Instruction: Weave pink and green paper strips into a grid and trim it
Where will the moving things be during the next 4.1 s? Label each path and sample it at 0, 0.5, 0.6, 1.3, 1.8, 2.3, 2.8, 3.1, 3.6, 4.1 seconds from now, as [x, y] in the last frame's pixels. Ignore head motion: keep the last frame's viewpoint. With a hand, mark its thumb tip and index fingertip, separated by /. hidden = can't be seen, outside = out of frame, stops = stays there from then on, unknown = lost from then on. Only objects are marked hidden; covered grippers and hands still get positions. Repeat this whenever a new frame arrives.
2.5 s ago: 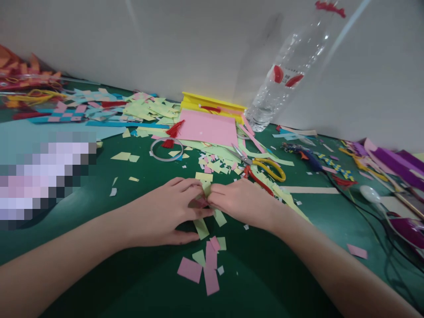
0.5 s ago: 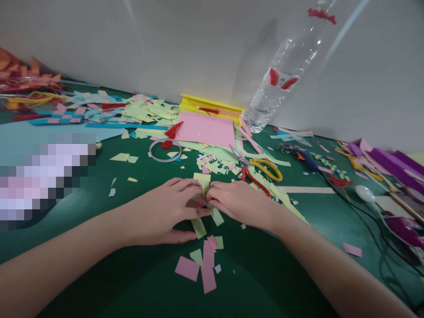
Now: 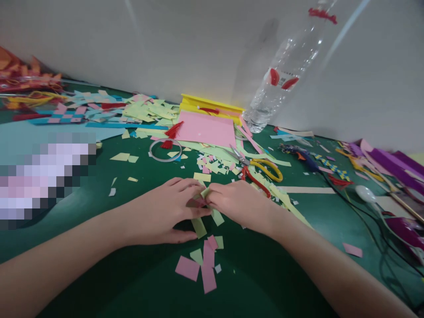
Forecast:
right hand: [219, 202]/[214, 203] [212, 202]/[213, 201] [211, 202]/[213, 200] [211, 204]/[213, 205] [210, 205]/[215, 207] [208, 205]/[215, 206] [212, 200]/[214, 200] [217, 198]/[218, 197] [229, 175]/[229, 178] [230, 199]/[222, 213]

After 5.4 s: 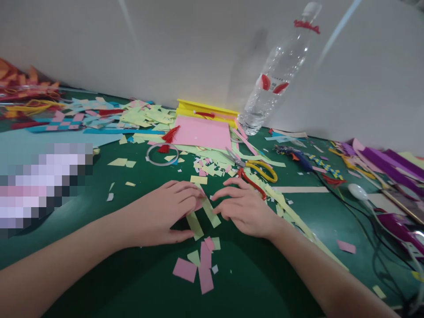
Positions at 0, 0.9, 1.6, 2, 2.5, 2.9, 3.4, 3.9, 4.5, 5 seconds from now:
pink and green woven paper grid: [200, 206] [199, 205] [196, 200] [194, 200] [194, 201] [197, 197] [201, 203] [202, 205] [197, 203] [187, 184]
left hand: [194, 232]/[203, 212] [194, 230]/[204, 211] [198, 206]/[190, 199] [198, 212]/[189, 198] [193, 196]/[181, 196] [196, 189]/[186, 185] [200, 193]/[198, 193] [199, 195]/[199, 195] [195, 188]/[197, 187] [182, 171]/[182, 173]
right hand: [224, 205]/[223, 221] [224, 207]/[222, 222] [234, 194]/[229, 208] [233, 195]/[228, 209] [232, 194]/[222, 200] [213, 202]/[212, 191] [213, 200]/[210, 206] [213, 198]/[207, 206] [206, 193]/[204, 200] [195, 177]/[193, 177]

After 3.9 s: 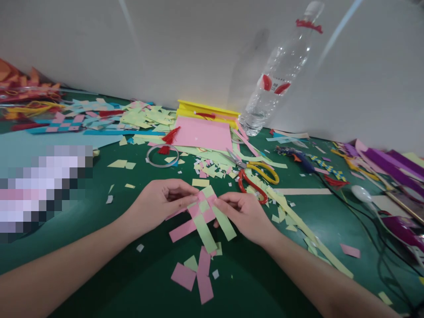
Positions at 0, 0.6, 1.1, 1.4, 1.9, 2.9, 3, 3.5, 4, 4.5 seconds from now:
pink and green woven paper grid: [202, 208] [197, 206] [187, 187] [190, 192] [190, 193] [191, 200] [190, 201] [192, 195] [191, 196] [193, 200]
left hand: [200, 198]/[200, 197] [196, 190]/[197, 189] [183, 173]/[182, 175] [187, 178]/[186, 177] [189, 181]/[188, 180] [192, 185]/[190, 188] [192, 186]/[189, 189] [189, 181]/[187, 177] [190, 184]/[189, 183] [193, 189]/[193, 186]
right hand: [214, 201]/[208, 209] [206, 196]/[204, 203] [196, 179]/[194, 179] [200, 184]/[199, 181] [200, 184]/[198, 175] [199, 186]/[199, 187] [198, 187]/[199, 188] [202, 182]/[201, 184] [200, 185]/[202, 186] [197, 188]/[200, 195]

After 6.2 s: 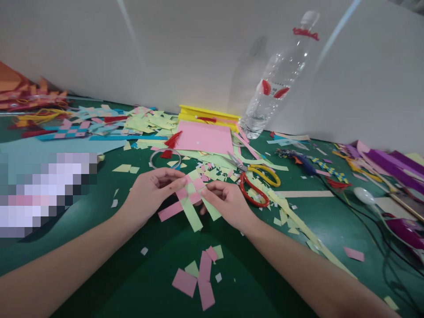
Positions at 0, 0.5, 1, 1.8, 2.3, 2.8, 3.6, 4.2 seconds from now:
pink and green woven paper grid: [192, 192] [197, 173] [198, 211] [190, 198] [184, 187] [183, 188] [177, 175] [176, 175]
red and yellow handled scissors: [249, 173] [249, 173] [249, 173] [249, 173] [248, 173] [248, 174] [264, 160] [259, 167]
left hand: [189, 181]/[186, 179] [159, 158]/[167, 158] [193, 203]/[197, 172] [192, 191]/[186, 202] [186, 179]/[187, 183] [187, 181]/[187, 181] [174, 165]/[172, 171] [179, 173]/[179, 167]
right hand: [200, 191]/[197, 197] [213, 176]/[213, 184] [208, 193]/[211, 204] [206, 188]/[207, 196] [254, 170]/[254, 172] [261, 174]/[259, 175] [270, 160]/[243, 169] [254, 171]/[243, 165]

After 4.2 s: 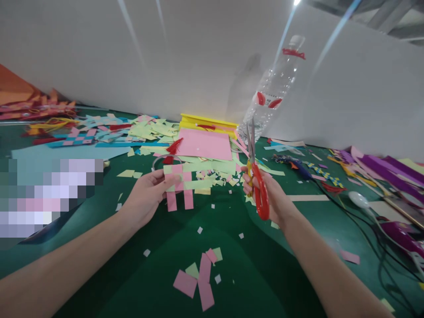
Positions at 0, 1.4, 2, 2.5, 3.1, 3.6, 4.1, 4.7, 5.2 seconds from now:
pink and green woven paper grid: [178, 179] [180, 180] [180, 180] [177, 179] [168, 170] [170, 172] [170, 172] [166, 171] [174, 175]
red and yellow handled scissors: [255, 171] [234, 189] [234, 188] [236, 188] [232, 191] [230, 193] [231, 194] [229, 197] [227, 204]
left hand: [181, 178]/[180, 172] [183, 180]/[180, 180] [183, 180]/[178, 181] [180, 179]/[178, 176] [170, 170]/[168, 163] [174, 171]/[171, 168] [175, 171]/[171, 167] [171, 168]/[168, 162] [181, 176]/[176, 165]
right hand: [251, 176]/[241, 170] [232, 202]/[230, 181] [231, 201]/[228, 185] [232, 198]/[229, 190] [233, 203]/[228, 183] [234, 204]/[226, 190] [231, 204]/[226, 199] [233, 209]/[227, 192] [233, 217]/[225, 199]

